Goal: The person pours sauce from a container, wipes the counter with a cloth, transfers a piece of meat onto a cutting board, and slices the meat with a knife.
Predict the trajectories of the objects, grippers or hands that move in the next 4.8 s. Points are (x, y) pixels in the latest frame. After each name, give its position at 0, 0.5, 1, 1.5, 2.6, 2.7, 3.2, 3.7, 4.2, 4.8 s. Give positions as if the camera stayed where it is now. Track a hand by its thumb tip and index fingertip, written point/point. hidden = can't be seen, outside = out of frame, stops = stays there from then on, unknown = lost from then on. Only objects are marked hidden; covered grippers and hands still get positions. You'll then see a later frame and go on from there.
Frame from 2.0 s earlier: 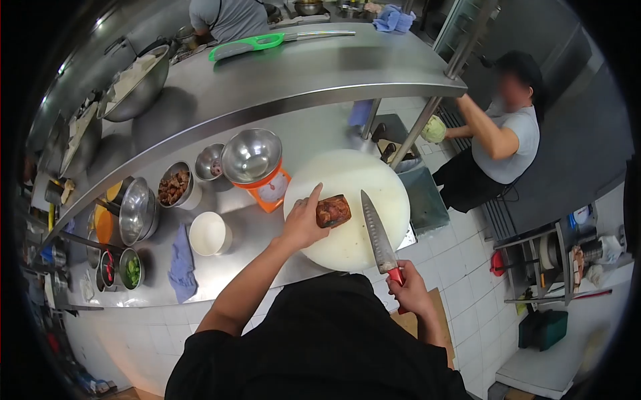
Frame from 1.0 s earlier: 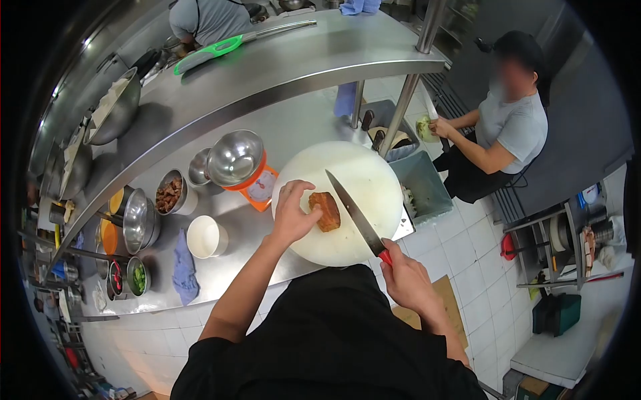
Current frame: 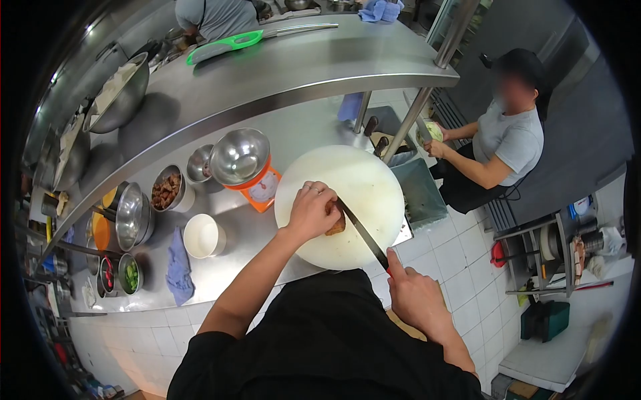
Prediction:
red-handled chef's knife: (365, 235) (353, 216) (354, 222) (373, 236) (358, 220) (352, 215) (350, 218) (385, 232) (397, 229) (373, 233)
thin curved pork trimming: hidden hidden hidden (347, 210) (347, 210) (347, 210) (347, 210) (372, 202) hidden hidden
left hand: (332, 206)/(332, 198) (332, 206)/(331, 198) (335, 207)/(335, 199) (320, 217)/(317, 192) (320, 211)/(315, 202) (320, 211)/(315, 202) (320, 211)/(315, 202) (314, 230)/(302, 208) (349, 214)/(324, 201) (328, 226)/(317, 199)
right hand: (393, 280)/(394, 250) (382, 256)/(381, 228) (373, 265)/(375, 237) (388, 282)/(387, 253) (371, 264)/(372, 249) (365, 260)/(367, 247) (363, 262)/(365, 256) (404, 265)/(405, 260) (409, 266)/(413, 259) (398, 276)/(401, 254)

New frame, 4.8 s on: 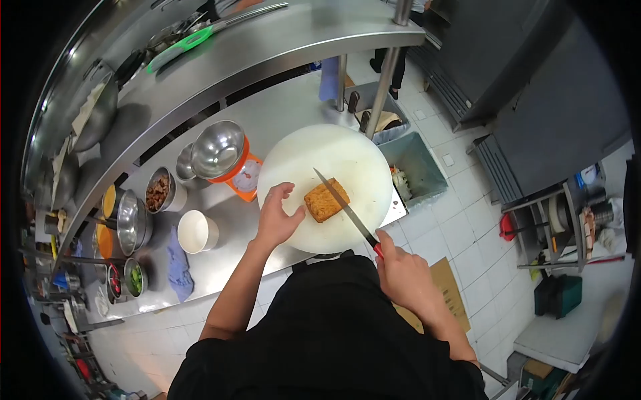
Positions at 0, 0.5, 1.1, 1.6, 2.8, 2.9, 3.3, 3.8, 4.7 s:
red-handled chef's knife: (350, 212) (338, 218) (317, 192) (326, 204) (313, 205) (315, 205) (350, 207) stops
left hand: (307, 208)/(294, 182) (315, 209)/(311, 190) (317, 212)/(312, 193) (309, 210)/(301, 192) (307, 212)/(302, 200) (308, 214)/(303, 201) (316, 203)/(307, 186) (328, 199)/(320, 186) (309, 194)/(299, 190)
right hand: (380, 257)/(383, 233) (378, 261)/(381, 250) (347, 231)/(353, 225) (356, 243)/(365, 238) (343, 240)/(348, 234) (343, 238)/(349, 234) (383, 244)/(393, 237) (383, 234)/(392, 225) (372, 240)/(379, 233)

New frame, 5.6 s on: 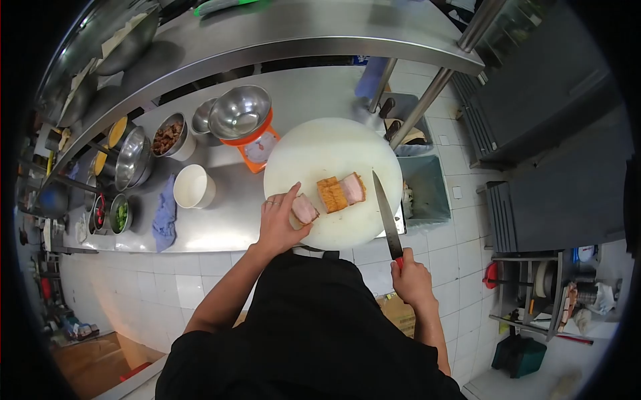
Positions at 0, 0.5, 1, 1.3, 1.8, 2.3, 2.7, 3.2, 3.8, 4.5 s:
red-handled chef's knife: (388, 220) (387, 220) (384, 220) (332, 226) (331, 237) (356, 246) (371, 228) (391, 224) (411, 213) (396, 206)
roast pork belly piece: (332, 194) (332, 195) (309, 203) (307, 202) (316, 199) (316, 199) (317, 199) (324, 184) (318, 182) (318, 182)
browned pork belly end slice: (353, 188) (353, 188) (353, 188) (353, 188) (353, 188) (353, 188) (353, 188) (353, 188) (372, 173) (375, 193)
pork belly slice: (304, 209) (285, 171) stops
pork belly slice: hidden hidden hidden hidden (302, 206) (290, 217) (289, 213) (289, 208) (289, 203) (289, 203)
left hand: (308, 222)/(295, 179) (332, 210)/(323, 159) (300, 223)/(290, 180) (302, 219)/(289, 176) (302, 213)/(293, 191) (288, 230)/(276, 212) (311, 209)/(298, 179) (330, 202)/(317, 173) (379, 183)/(365, 159) (373, 205)/(370, 179)
right hand: (395, 263)/(404, 256) (385, 265)/(396, 260) (380, 265)/(392, 259) (352, 273)/(362, 260) (355, 273)/(362, 264) (394, 280)/(396, 270) (400, 272)/(404, 260) (408, 271)/(413, 259) (416, 263)/(422, 251) (413, 247)/(421, 243)

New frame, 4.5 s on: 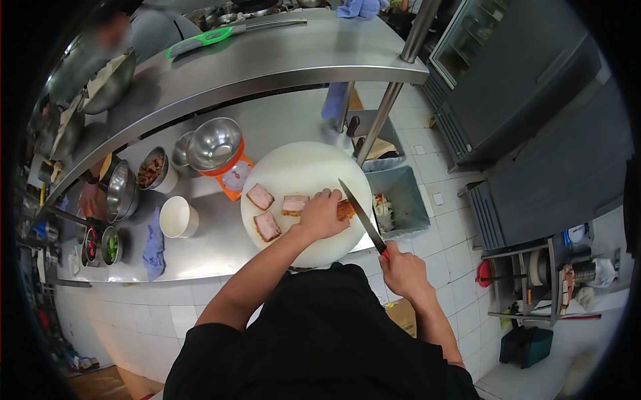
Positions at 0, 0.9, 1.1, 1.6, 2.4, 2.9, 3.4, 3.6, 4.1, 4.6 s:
red-handled chef's knife: (364, 218) (355, 209) (360, 227) (339, 204) (342, 215) (373, 205) (361, 196) (336, 224) (348, 239) (334, 222)
roast pork belly piece: (294, 205) (294, 205) (294, 205) (294, 205) (294, 205) (294, 205) (299, 206) (300, 206) (326, 224) (327, 224)
left hand: (343, 220)/(338, 196) (335, 218)/(334, 199) (334, 220)/(333, 203) (334, 221)/(333, 204) (329, 219)/(327, 206) (328, 221)/(329, 197) (318, 214)/(312, 182) (300, 217)/(296, 189) (326, 235)/(320, 213) (326, 234)/(321, 216)
right hand: (384, 255)/(393, 250) (379, 246)/(387, 241) (383, 257)/(391, 251) (363, 240)/(369, 235) (363, 247)/(370, 242) (387, 249)/(395, 237) (375, 250)/(381, 232) (358, 264)/(363, 248) (375, 272)/(386, 266) (357, 254)/(368, 250)

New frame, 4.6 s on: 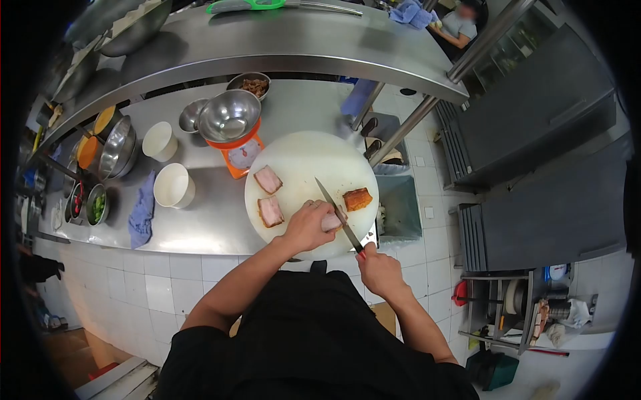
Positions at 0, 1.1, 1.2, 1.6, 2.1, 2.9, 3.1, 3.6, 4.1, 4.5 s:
red-handled chef's knife: (342, 219) (340, 234) (343, 241) (331, 223) (333, 215) (305, 237) (291, 224) (302, 241) (293, 228) (294, 243)
pork belly slice: (270, 211) (270, 211) (270, 211) (270, 211) (275, 217) (283, 228) stops
left hand: (331, 230)/(329, 210) (321, 233)/(318, 215) (321, 233)/(318, 216) (321, 234)/(319, 216) (282, 234)/(264, 199) (283, 239)/(276, 216) (282, 239)/(276, 217) (279, 242)/(271, 221) (278, 241)/(269, 221) (275, 242)/(267, 227)
right hand: (360, 255)/(370, 252) (363, 275)/(376, 272) (363, 278)/(376, 276) (346, 262)/(357, 260) (348, 261)/(359, 257) (332, 264)/(342, 258) (319, 254)/(329, 249) (336, 272)/(348, 266) (324, 263)/(336, 258) (325, 272)/(336, 265)

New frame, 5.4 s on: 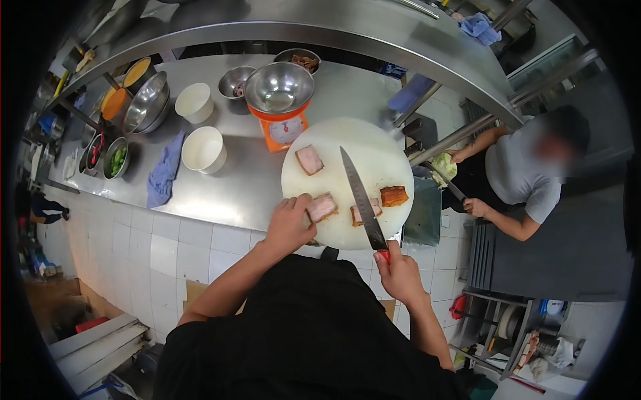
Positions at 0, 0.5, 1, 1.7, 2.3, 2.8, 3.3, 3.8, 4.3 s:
red-handled chef's knife: (364, 204) (376, 209) (336, 216) (324, 210) (311, 207) (320, 226) (311, 218) (344, 180) (347, 135)
pork belly slice: (309, 160) (314, 165) (310, 205) (311, 204) (311, 203) (309, 204) (310, 203) (312, 204) (314, 206)
pork belly slice: (322, 208) (343, 187) stops
left hand: (313, 221)/(310, 196) (311, 165)/(319, 145) (311, 216)/(303, 191) (308, 216)/(307, 194) (303, 216)/(301, 196) (299, 219)/(294, 201) (297, 217)/(292, 201) (302, 221)/(296, 202) (342, 210)/(338, 189)
right hand: (377, 254)/(385, 244) (376, 259)/(384, 245) (362, 260)/(371, 253) (349, 247)/(358, 243) (337, 243)/(343, 239) (355, 266)/(365, 260) (340, 253)/(348, 248) (379, 212)/(385, 195) (381, 155)/(381, 142)

